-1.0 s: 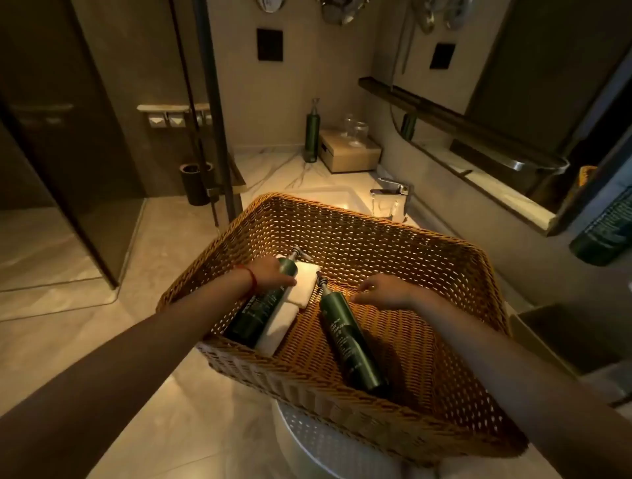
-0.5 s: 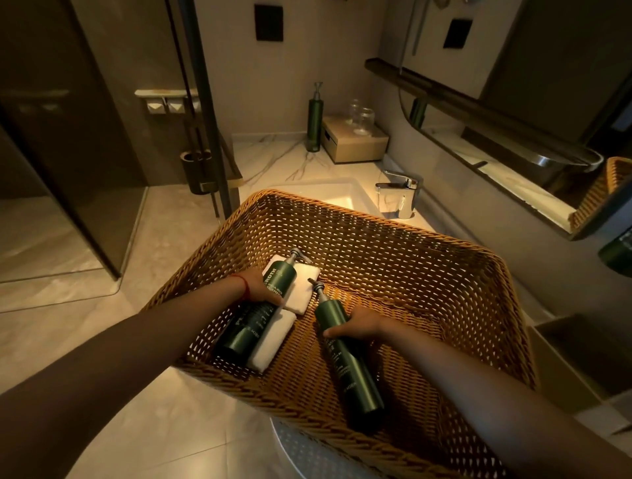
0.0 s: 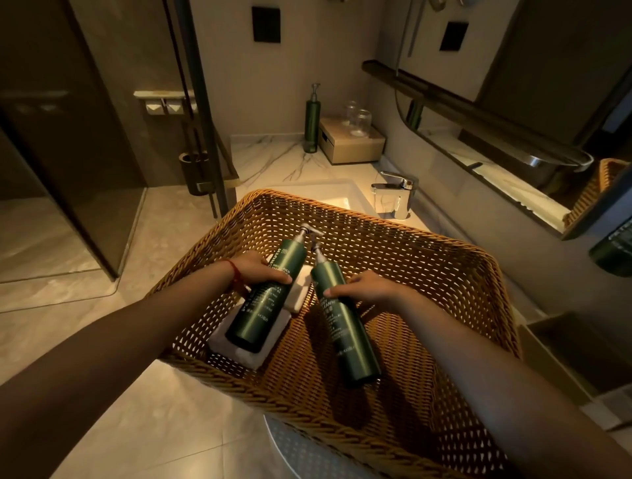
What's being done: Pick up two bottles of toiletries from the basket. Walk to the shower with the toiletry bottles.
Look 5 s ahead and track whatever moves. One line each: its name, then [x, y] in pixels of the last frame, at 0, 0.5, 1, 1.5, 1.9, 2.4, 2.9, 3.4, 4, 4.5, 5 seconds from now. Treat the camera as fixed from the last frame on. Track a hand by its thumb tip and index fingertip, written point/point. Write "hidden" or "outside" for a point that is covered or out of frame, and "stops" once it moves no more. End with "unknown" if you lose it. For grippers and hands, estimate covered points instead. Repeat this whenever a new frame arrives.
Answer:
green shampoo pump bottle: [269, 293] [284, 247] [168, 261] outside outside outside outside outside outside outside outside
green body cleanser pump bottle: [344, 319] [372, 265] [295, 271] outside outside outside outside outside outside outside outside
left hand: [291, 281]/[274, 274] [303, 228]/[290, 227] [166, 238]/[175, 232] outside outside outside outside outside outside outside outside
right hand: [326, 295]/[337, 294] [356, 230]/[357, 233] [287, 219]/[291, 216] outside outside outside outside outside outside outside outside

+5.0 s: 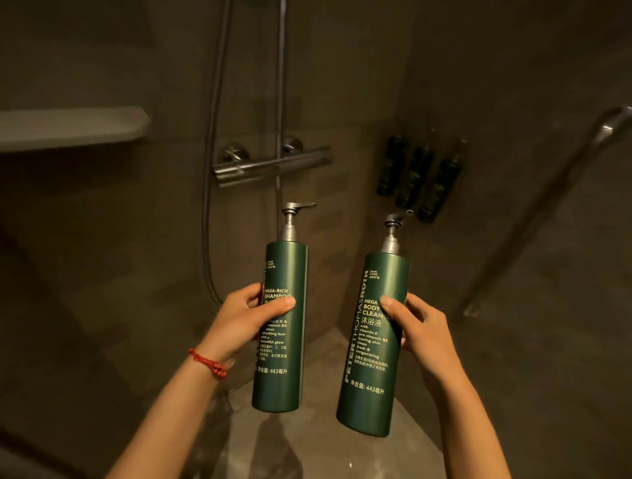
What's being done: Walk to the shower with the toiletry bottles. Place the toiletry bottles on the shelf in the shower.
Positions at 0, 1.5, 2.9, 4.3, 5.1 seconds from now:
green shampoo pump bottle: [281, 324] [13, 23] outside outside outside
green body cleanser pump bottle: [374, 341] [130, 32] [88, 32] [78, 36] [78, 37]
left hand: [301, 306]/[293, 290] [19, 7]/outside [18, 56]/outside outside outside
right hand: [377, 299]/[375, 301] outside [88, 67]/[98, 33] [86, 80]/[93, 50] [86, 81]/[93, 51]

